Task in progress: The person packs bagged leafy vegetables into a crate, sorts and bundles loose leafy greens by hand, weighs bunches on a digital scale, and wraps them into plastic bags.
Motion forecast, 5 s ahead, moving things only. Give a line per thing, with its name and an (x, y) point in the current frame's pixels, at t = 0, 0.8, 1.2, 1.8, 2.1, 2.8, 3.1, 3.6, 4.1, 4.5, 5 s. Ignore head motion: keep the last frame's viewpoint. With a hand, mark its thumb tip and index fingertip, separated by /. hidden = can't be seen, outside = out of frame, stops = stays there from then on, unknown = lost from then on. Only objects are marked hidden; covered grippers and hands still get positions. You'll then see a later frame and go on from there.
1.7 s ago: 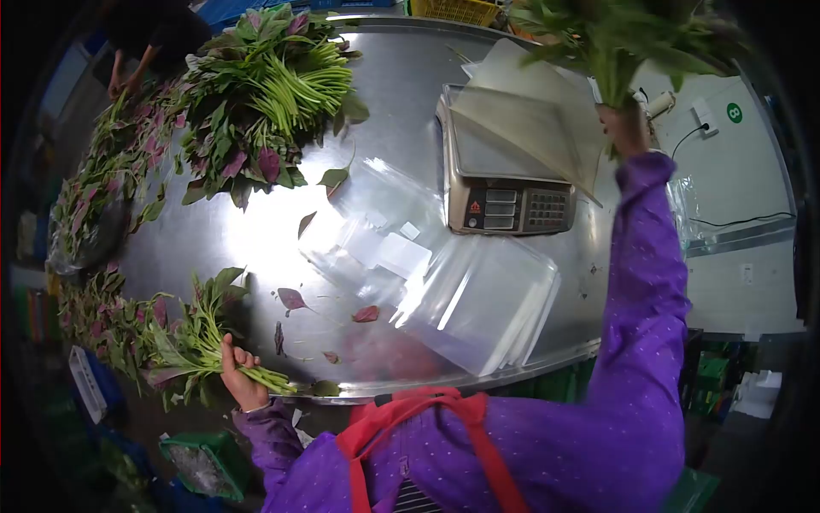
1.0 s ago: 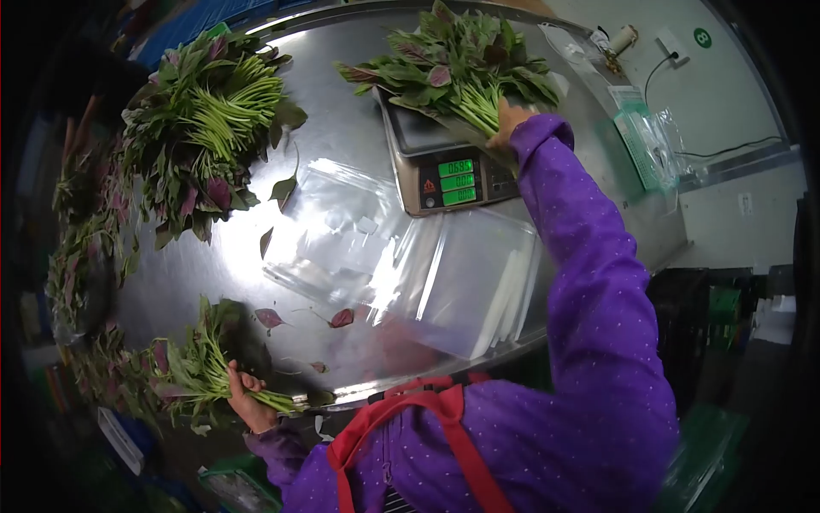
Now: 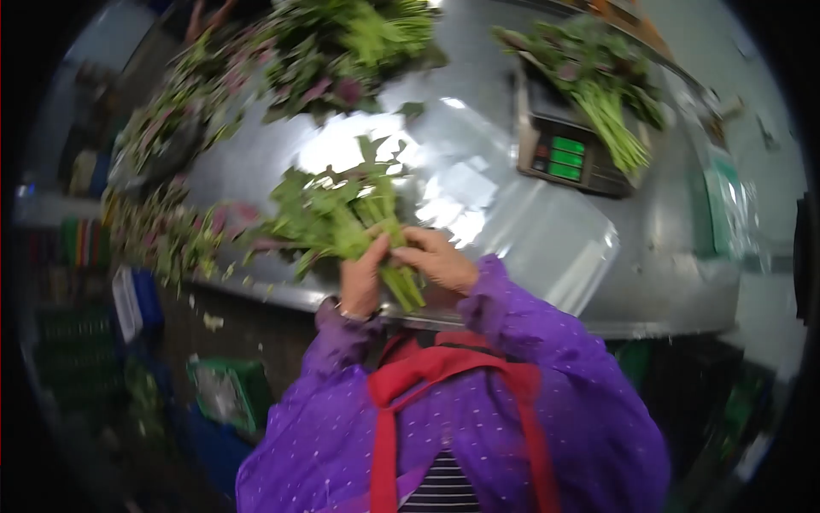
small bunch of amaranth greens: (340, 224) (286, 234) (301, 233) (299, 214) (292, 215) (317, 224) stops
translucent plastic wrapping sheet: (609, 115) (609, 115) (609, 115) (609, 115) (609, 115) (609, 115) (609, 115) (609, 115) (609, 115) (607, 120) (617, 131)
left hand: (384, 239)/(390, 228) (317, 231)/(324, 232) (341, 241)/(338, 240) (325, 227)/(333, 225) (317, 258)/(320, 258) (349, 218)/(340, 199) (630, 137)/(646, 114) (640, 144)/(635, 150) (252, 191)/(259, 186) (577, 122)/(573, 133) (576, 101)/(576, 104)
right hand: (396, 251)/(387, 246) (641, 80)/(638, 76) (632, 125)/(638, 119) (626, 162)/(626, 159) (623, 157)/(624, 155) (624, 104)/(622, 103) (628, 115)/(626, 116) (658, 150)/(655, 146) (675, 158)/(672, 157) (673, 118)/(670, 120) (693, 151)/(691, 154)

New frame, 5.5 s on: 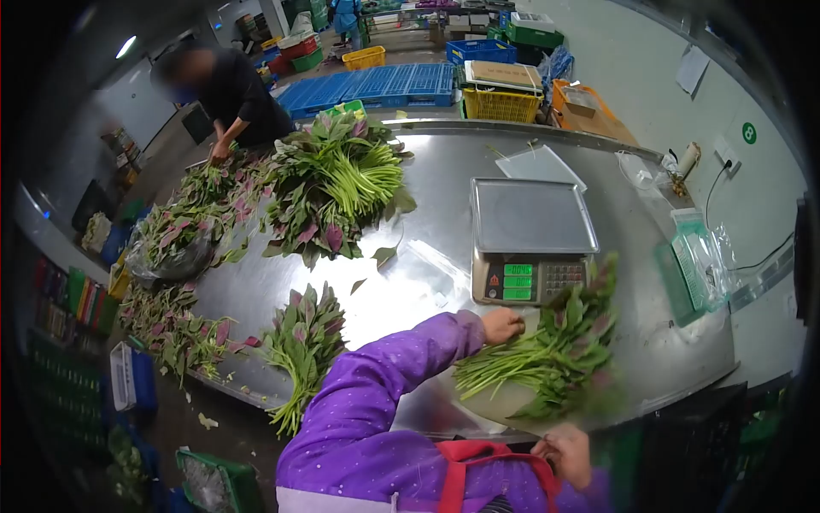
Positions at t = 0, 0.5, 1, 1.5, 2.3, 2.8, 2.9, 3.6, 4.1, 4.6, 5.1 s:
large bunch of amaranth greens: (548, 357) (550, 398) (546, 412) (539, 413) (584, 414) (600, 424) (603, 424) (602, 426) (590, 429) (572, 426) (557, 414)
translucent plastic wrapping sheet: (532, 378) (533, 397) (524, 404) (528, 411) (580, 411) (594, 420) (597, 421) (595, 423) (582, 426) (563, 422) (549, 412)
left hand: (523, 329)/(522, 329) (522, 361)/(520, 360) (518, 447)/(519, 438) (513, 386)/(506, 387) (512, 394)/(507, 372) (510, 402)/(508, 392) (509, 398)/(508, 386) (545, 399)/(544, 394) (525, 389)/(524, 388) (513, 383)/(512, 382) (527, 389)/(524, 388)
right hand: (553, 436)/(547, 440) (545, 345)/(544, 324) (557, 404)/(547, 379) (563, 417)/(552, 399) (601, 412)/(586, 405) (617, 420)/(601, 420) (620, 420)/(604, 419) (623, 423)/(601, 419) (611, 427)/(591, 420) (586, 423)/(574, 410) (560, 406)/(560, 376)

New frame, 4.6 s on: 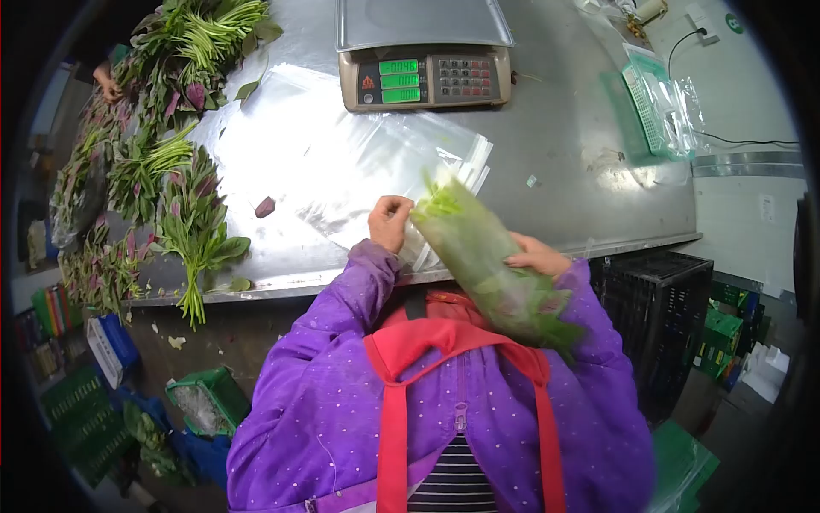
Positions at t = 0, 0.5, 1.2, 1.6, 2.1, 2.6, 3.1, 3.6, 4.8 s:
large bunch of amaranth greens: (489, 263) (465, 247) (478, 204) (540, 257) (533, 249) (509, 232) (527, 238) (691, 172) hidden
translucent plastic wrapping sheet: (480, 256) (466, 239) (501, 212) (525, 259) (496, 257) (466, 245) (484, 246) (568, 146) (688, 171)
clear plastic bag with label: (407, 186) (400, 183) (455, 145) (572, 179) (551, 208) (532, 206) (532, 203) (648, 172) (642, 169)
left hand: (407, 205)/(407, 205) (408, 211)/(403, 209) (462, 165)/(446, 126) (527, 222)/(526, 222) (509, 217)/(514, 230) (474, 226)/(478, 238) (486, 258)/(473, 262) (667, 86)/(655, 102) (649, 102)/(636, 142)
right hand: (505, 261)/(492, 241) (466, 234)/(467, 194) (519, 219)/(525, 161) (568, 267)/(553, 255) (556, 269)/(536, 263) (524, 284)/(506, 288) (533, 294)/(526, 296) (728, 215)/(713, 230) unknown

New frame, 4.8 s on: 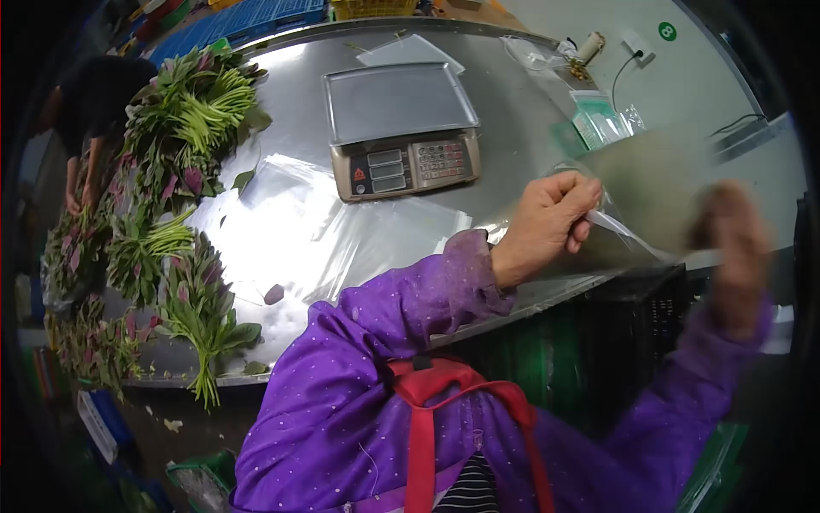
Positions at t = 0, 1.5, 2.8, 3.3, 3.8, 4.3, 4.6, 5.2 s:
large bunch of amaranth greens: hidden (661, 236) (525, 265) (526, 270) (524, 278) stops
translucent plastic wrapping sheet: (641, 199) (422, 82) stops
clear plastic bag with label: (596, 224) (659, 260) (527, 283) (527, 286) (523, 293) stops
left hand: (595, 181)/(589, 211) (701, 250)/(684, 263) (485, 363)/(481, 368) (485, 357)/(480, 360) (474, 355)/(472, 364) stops
right hand: (722, 203)/(712, 183) (623, 257)/(609, 240) (568, 343)/(563, 348) (568, 344)/(565, 350) (539, 360)/(542, 356) (480, 380)/(484, 376) (494, 381)/(500, 376) (482, 381)/(486, 378)

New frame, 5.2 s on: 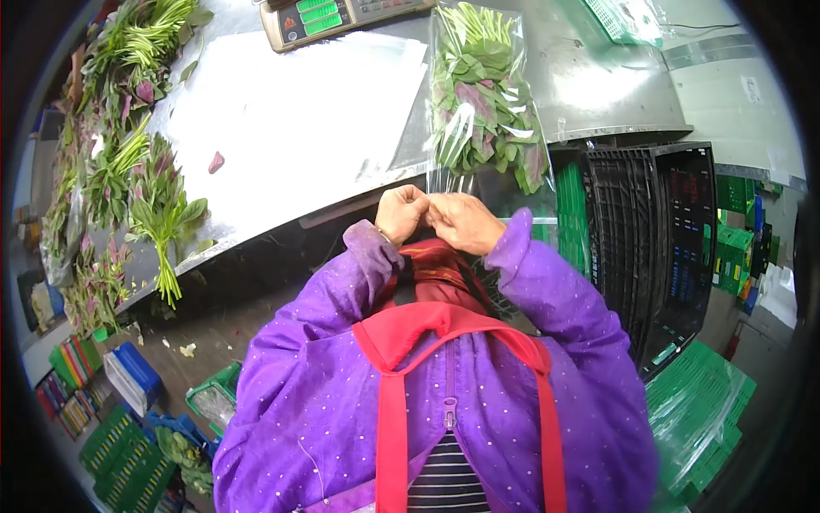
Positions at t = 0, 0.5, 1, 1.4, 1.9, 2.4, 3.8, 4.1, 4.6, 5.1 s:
large bunch of amaranth greens: (484, 96) (471, 103) (469, 106) (459, 107) (455, 107) (463, 102) (620, 175) (633, 208) (597, 194) (657, 151)
clear plastic bag with label: (487, 113) (470, 122) (467, 122) (458, 113) (455, 107) (463, 102) (620, 175) (633, 208) (597, 194) (657, 151)
left hand: (427, 197)/(425, 204) (412, 195)/(416, 164) (424, 186)/(421, 181) (422, 175)/(421, 173) (424, 126)/(418, 134) (417, 139)/(438, 104) (691, 161)/(684, 164) (632, 174)/(627, 177) (604, 168)/(598, 170) (710, 163)/(694, 136)
right hand: (437, 226)/(443, 223) (558, 198)/(547, 204) (551, 175)/(555, 164) (543, 185)/(540, 173) (535, 150)/(536, 164) (554, 152)/(540, 124) (708, 247)/(704, 224) (685, 229)/(679, 218) (642, 201)/(635, 193) (750, 227)/(747, 215)

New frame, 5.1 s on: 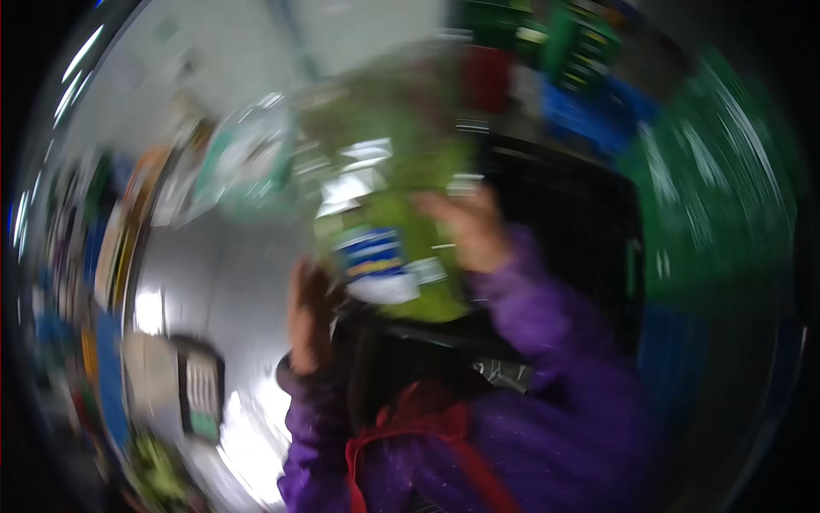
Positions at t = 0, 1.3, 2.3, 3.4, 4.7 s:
large bunch of amaranth greens: (391, 192) hidden (271, 329) stops
clear plastic bag with label: (391, 192) hidden (271, 329) stops
black plastic crate: (538, 250) (538, 250) (538, 250) (674, 322) (558, 416)
green folding crate: (426, 343) (426, 343) (426, 343) (494, 268) (517, 256)
left hand: (306, 302)/(302, 263) (561, 466)/(561, 457) (397, 392)/(393, 385) (483, 271)/(487, 252) (537, 207)/(535, 190)
right hand: (420, 203)/(406, 196) (527, 496)/(526, 496) (558, 493)/(561, 484) (736, 357)/(733, 374) (566, 421)/(565, 423)

